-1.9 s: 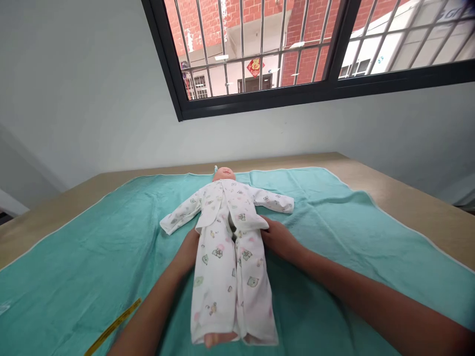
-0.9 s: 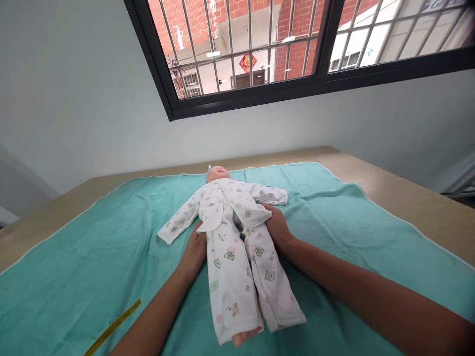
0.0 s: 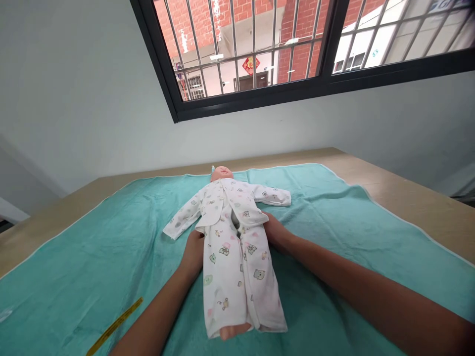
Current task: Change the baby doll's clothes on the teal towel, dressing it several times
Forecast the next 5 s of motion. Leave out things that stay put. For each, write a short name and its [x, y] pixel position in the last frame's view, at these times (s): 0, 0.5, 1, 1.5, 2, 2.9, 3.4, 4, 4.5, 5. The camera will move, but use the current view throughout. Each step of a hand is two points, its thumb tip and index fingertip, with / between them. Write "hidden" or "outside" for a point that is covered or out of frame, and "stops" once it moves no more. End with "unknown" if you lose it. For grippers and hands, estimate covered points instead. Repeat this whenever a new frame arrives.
white printed baby shirt: [228, 201] [228, 201] [228, 206] [221, 205] [224, 203] [222, 208] [238, 210] [227, 212] [229, 207] [227, 208]
white printed baby pants: [240, 273] [242, 281] stops
left hand: [217, 236]/[220, 240] [215, 238]/[216, 243] [207, 229]/[207, 224] [213, 237]/[216, 233] [223, 239]/[222, 246] [226, 240]/[227, 247] [224, 194]/[226, 201] [223, 207]/[226, 209] [229, 211]/[228, 211] [224, 207]/[226, 210]
right hand: [248, 219]/[242, 218] [257, 232]/[256, 237] [266, 224]/[269, 232] [261, 230]/[251, 227] [245, 241]/[242, 243] [222, 201]/[228, 209] [227, 211]/[233, 217] [231, 203]/[233, 212] [233, 195]/[236, 203] [227, 209]/[239, 217]

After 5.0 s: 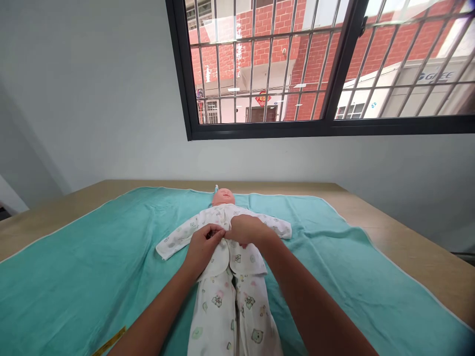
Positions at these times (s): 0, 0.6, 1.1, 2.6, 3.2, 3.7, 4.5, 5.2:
right hand: [226, 234]/[236, 243] [229, 238]/[237, 246] [231, 231]/[236, 236] [226, 244]/[228, 241] [220, 242]/[227, 236] [226, 241]/[226, 239] [231, 242]/[227, 237] [230, 242]/[229, 240]

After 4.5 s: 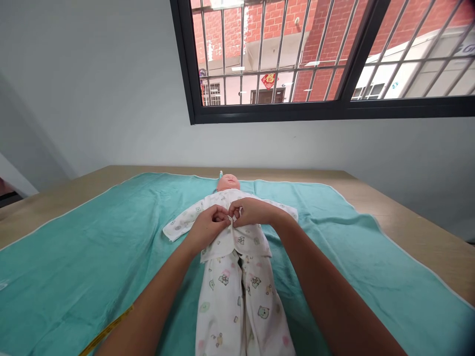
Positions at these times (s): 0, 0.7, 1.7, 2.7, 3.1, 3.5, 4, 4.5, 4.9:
left hand: [231, 220]/[230, 216] [229, 222]/[232, 223] [228, 216]/[229, 213] [232, 203]/[230, 209] [234, 200]/[228, 207] [238, 195]/[231, 205] [228, 203]/[229, 208] [229, 199]/[226, 205] [231, 200]/[230, 205]
right hand: [238, 225]/[234, 221] [238, 225]/[236, 223] [229, 201]/[236, 208] [236, 205]/[233, 203] [236, 206]/[235, 202] [235, 203]/[237, 200] [233, 204]/[232, 203] [234, 201]/[229, 207] [236, 198]/[234, 200]

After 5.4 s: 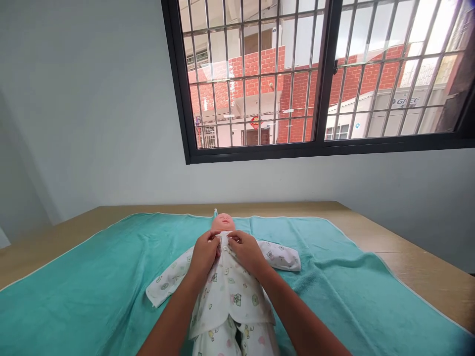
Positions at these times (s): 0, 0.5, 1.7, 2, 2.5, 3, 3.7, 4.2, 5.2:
left hand: [219, 240]/[223, 234] [223, 235]/[223, 239] [222, 230]/[221, 233] [220, 229]/[218, 232] [221, 230]/[219, 233] [221, 249]/[212, 251] [221, 247]/[215, 251] [221, 249]/[213, 251] [224, 251]/[224, 244]
right hand: [233, 240]/[225, 240] [229, 233]/[230, 242] [222, 230]/[225, 234] [222, 231]/[225, 234] [222, 229]/[225, 234] [215, 246]/[231, 252] [225, 245]/[226, 246] [224, 244]/[226, 246] [223, 237]/[225, 245]

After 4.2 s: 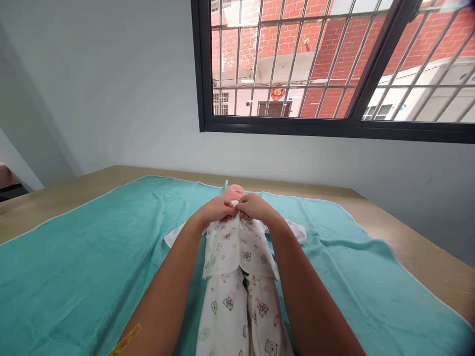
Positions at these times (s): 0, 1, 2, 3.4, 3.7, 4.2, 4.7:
left hand: [238, 214]/[230, 215] [240, 217]/[240, 210] [234, 220]/[231, 210] [234, 203]/[236, 208] [235, 203]/[235, 206] stops
right hand: [239, 211]/[242, 214] [239, 205]/[240, 212] [241, 218]/[241, 215] [239, 205]/[240, 207] [239, 203]/[239, 206] [239, 198]/[239, 203] [236, 204]/[236, 204]

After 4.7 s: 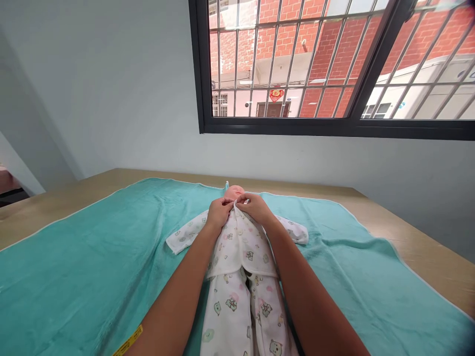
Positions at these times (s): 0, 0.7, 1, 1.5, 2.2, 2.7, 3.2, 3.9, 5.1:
left hand: [236, 204]/[237, 204] [237, 203]/[231, 200] [235, 204]/[232, 199] [220, 209]/[224, 209] [166, 225]/[165, 219] [170, 222]/[170, 223] [168, 221]/[167, 219] [177, 223]/[182, 216] [216, 238]/[217, 234]
right hand: [237, 205]/[237, 205] [236, 204]/[235, 206] [238, 202]/[237, 203] [257, 209]/[251, 212] [303, 222]/[305, 232] [301, 228]/[304, 237] [299, 230]/[302, 240] [309, 224]/[307, 228] [260, 243]/[255, 227]

